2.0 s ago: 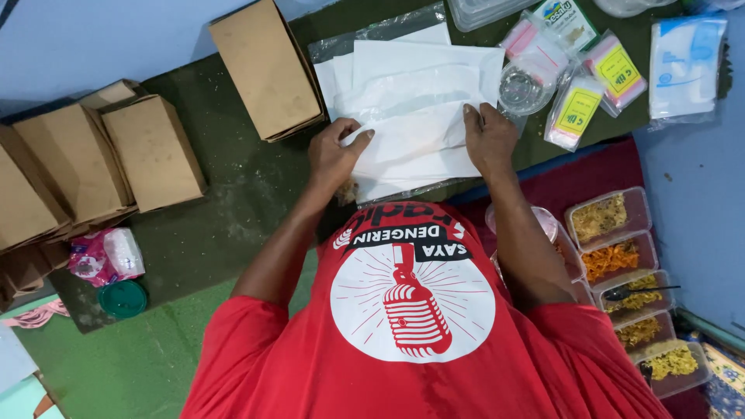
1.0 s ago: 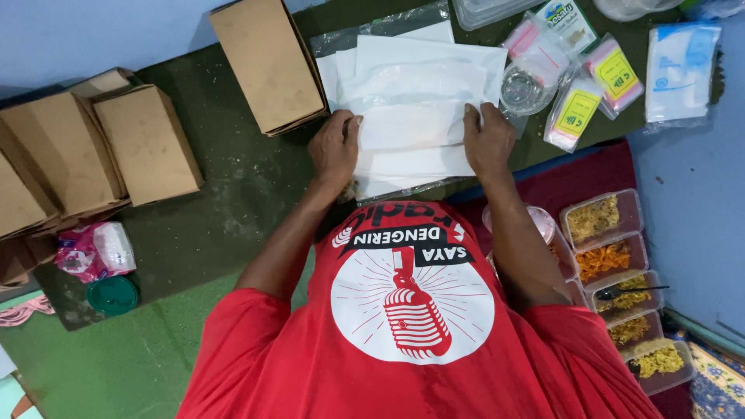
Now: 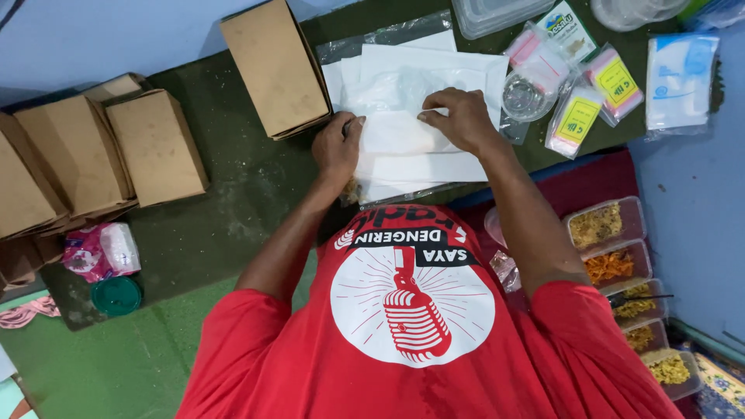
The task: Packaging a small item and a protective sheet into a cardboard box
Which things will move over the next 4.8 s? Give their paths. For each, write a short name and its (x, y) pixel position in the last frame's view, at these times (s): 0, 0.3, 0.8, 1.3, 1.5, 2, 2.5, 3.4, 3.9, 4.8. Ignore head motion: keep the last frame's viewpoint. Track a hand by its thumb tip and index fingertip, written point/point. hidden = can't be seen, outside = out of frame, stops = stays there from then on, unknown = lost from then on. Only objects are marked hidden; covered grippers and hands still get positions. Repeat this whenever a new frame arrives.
left hand: (361, 118)/(357, 122) (362, 120)/(354, 122) (379, 146)/(362, 124) (362, 135)/(359, 129) (355, 138)/(349, 126) (411, 156)/(409, 137) (432, 175)/(439, 138) (433, 169)/(435, 132) stops
right hand: (424, 115)/(425, 109) (425, 115)/(425, 103) (429, 111)/(427, 107) (428, 109)/(428, 107) (427, 109)/(427, 107) (426, 108)/(427, 104) (427, 109)/(427, 106) (457, 79)/(460, 69) (445, 93)/(455, 80) (433, 110)/(427, 104)

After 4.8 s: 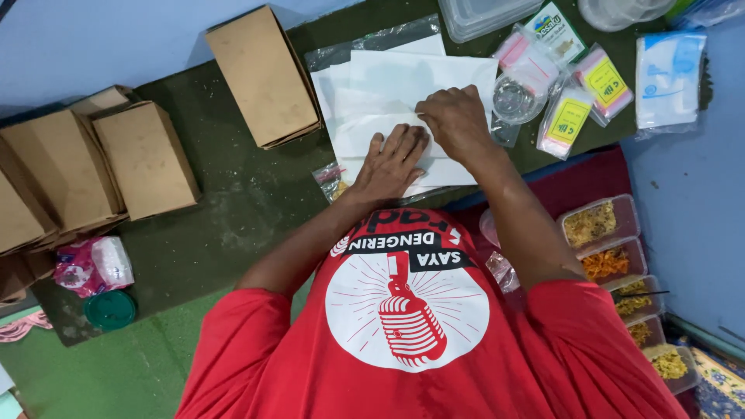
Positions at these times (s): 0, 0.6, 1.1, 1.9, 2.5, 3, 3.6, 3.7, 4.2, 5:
white paper-wrapped packet: (399, 128) (406, 139) (409, 139) (411, 136) (416, 138) (421, 142) (420, 140) (420, 139) (417, 137) (415, 134)
left hand: (424, 170)/(426, 138) (421, 154)/(413, 138) (421, 156)/(417, 128) (411, 142)/(417, 132) (414, 146)/(417, 139) (421, 153)/(417, 141) (428, 154)/(421, 140) (427, 154)/(420, 140) (424, 153)/(419, 141) (421, 155)/(418, 141)
right hand: (423, 116)/(416, 110) (422, 126)/(420, 129) (426, 127)/(425, 132) (423, 137)/(421, 137) (420, 154)/(421, 143) (469, 142)/(476, 127) (429, 159)/(439, 145) (434, 154)/(443, 148) (452, 133)/(457, 147) (447, 143)/(466, 115)

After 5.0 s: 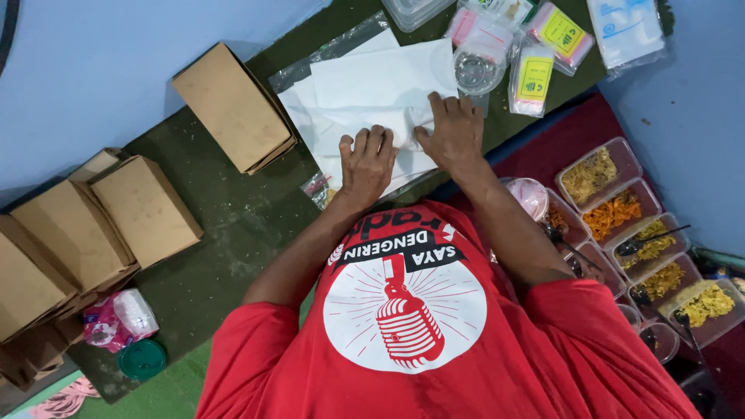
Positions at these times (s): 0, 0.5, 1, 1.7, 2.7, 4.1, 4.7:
white paper-wrapped packet: (387, 127) (385, 128) (382, 129) (370, 129) (366, 136) (359, 141) (362, 142)
left hand: (397, 145)/(389, 132) (395, 146)/(389, 131) (394, 144)/(390, 132) (392, 144)/(387, 132) (358, 145)/(357, 130) (344, 154)/(340, 148) (368, 156)/(362, 148)
right hand: (421, 128)/(432, 96) (426, 129)/(432, 113) (423, 122)/(435, 125) (395, 112)/(393, 117) (380, 131)/(375, 118) (380, 136)/(368, 136) (379, 133)/(366, 136)

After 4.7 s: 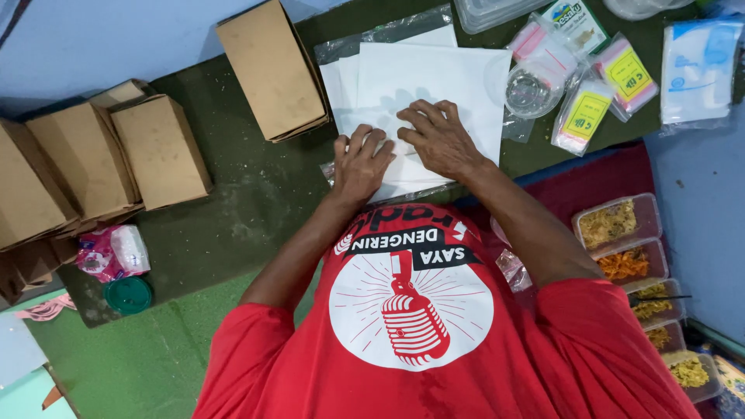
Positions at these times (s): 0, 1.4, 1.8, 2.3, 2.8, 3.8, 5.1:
left hand: (395, 153)/(391, 143) (352, 144)/(346, 142) (346, 138)/(330, 134) (366, 122)/(373, 103) (366, 118)/(366, 113) (385, 117)/(367, 104) (368, 129)/(352, 119)
right hand: (412, 132)/(398, 132) (407, 134)/(399, 139) (407, 135)/(398, 140) (407, 135)/(396, 138) (407, 135)/(395, 138) (400, 135)/(393, 134) (397, 138)/(398, 140)

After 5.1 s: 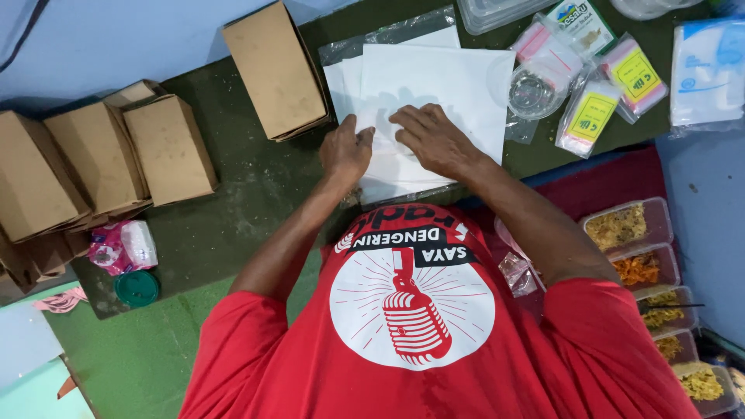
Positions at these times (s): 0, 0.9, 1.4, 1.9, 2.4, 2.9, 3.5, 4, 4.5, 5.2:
white paper-wrapped packet: (395, 132) (402, 132) (405, 133) (410, 135) (428, 137) (427, 131) stops
left hand: (372, 129)/(357, 119) (380, 128)/(369, 134) (393, 119)/(391, 130) (404, 126)/(406, 119) (436, 136)/(430, 128) (434, 151)/(431, 135) (417, 150)/(406, 118) (428, 140)/(425, 106) (429, 143)/(424, 107) (430, 145)/(416, 107)
right hand: (400, 137)/(401, 139) (417, 128)/(420, 113) (418, 131)/(413, 117) (418, 133)/(426, 114) (433, 149)/(447, 111) (439, 126)/(447, 126) (435, 130)/(447, 134) (445, 125)/(448, 136) (445, 120)/(451, 124) (447, 116)/(452, 115)

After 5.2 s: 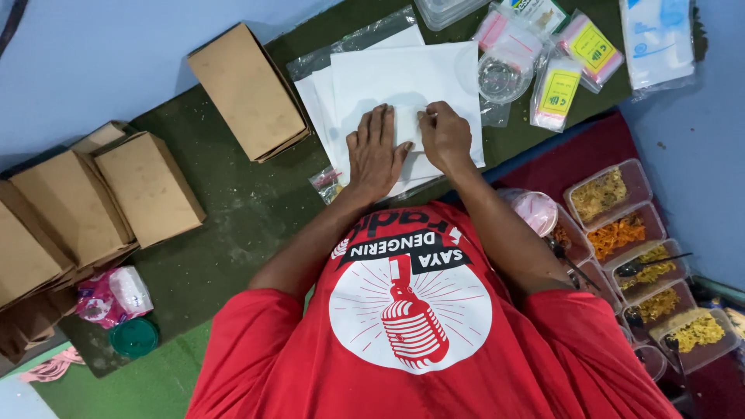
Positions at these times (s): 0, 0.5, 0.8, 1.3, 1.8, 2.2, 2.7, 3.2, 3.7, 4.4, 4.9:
white paper-wrapped packet: (407, 126) (406, 126) (406, 125) (414, 119) (435, 77) (429, 80) (416, 78) (419, 64) stops
left hand: (411, 143)/(392, 108) (407, 142)/(387, 106) (406, 142)/(386, 106) (383, 133)/(370, 96) (364, 165)/(363, 148) (358, 179)/(358, 165) (351, 192)/(350, 181) (337, 211)/(335, 195) (318, 220)/(319, 210) (320, 223)/(320, 212) (314, 222)/(316, 217)
right hand: (422, 113)/(427, 111) (414, 110)/(417, 129) (394, 119)/(417, 135) (417, 107)/(433, 115) (425, 69)/(421, 62) (422, 86)/(414, 71) (408, 108)/(403, 79) (355, 55)/(347, 40) (339, 61)/(336, 51) (335, 61)/(329, 66) (326, 81)/(313, 68)

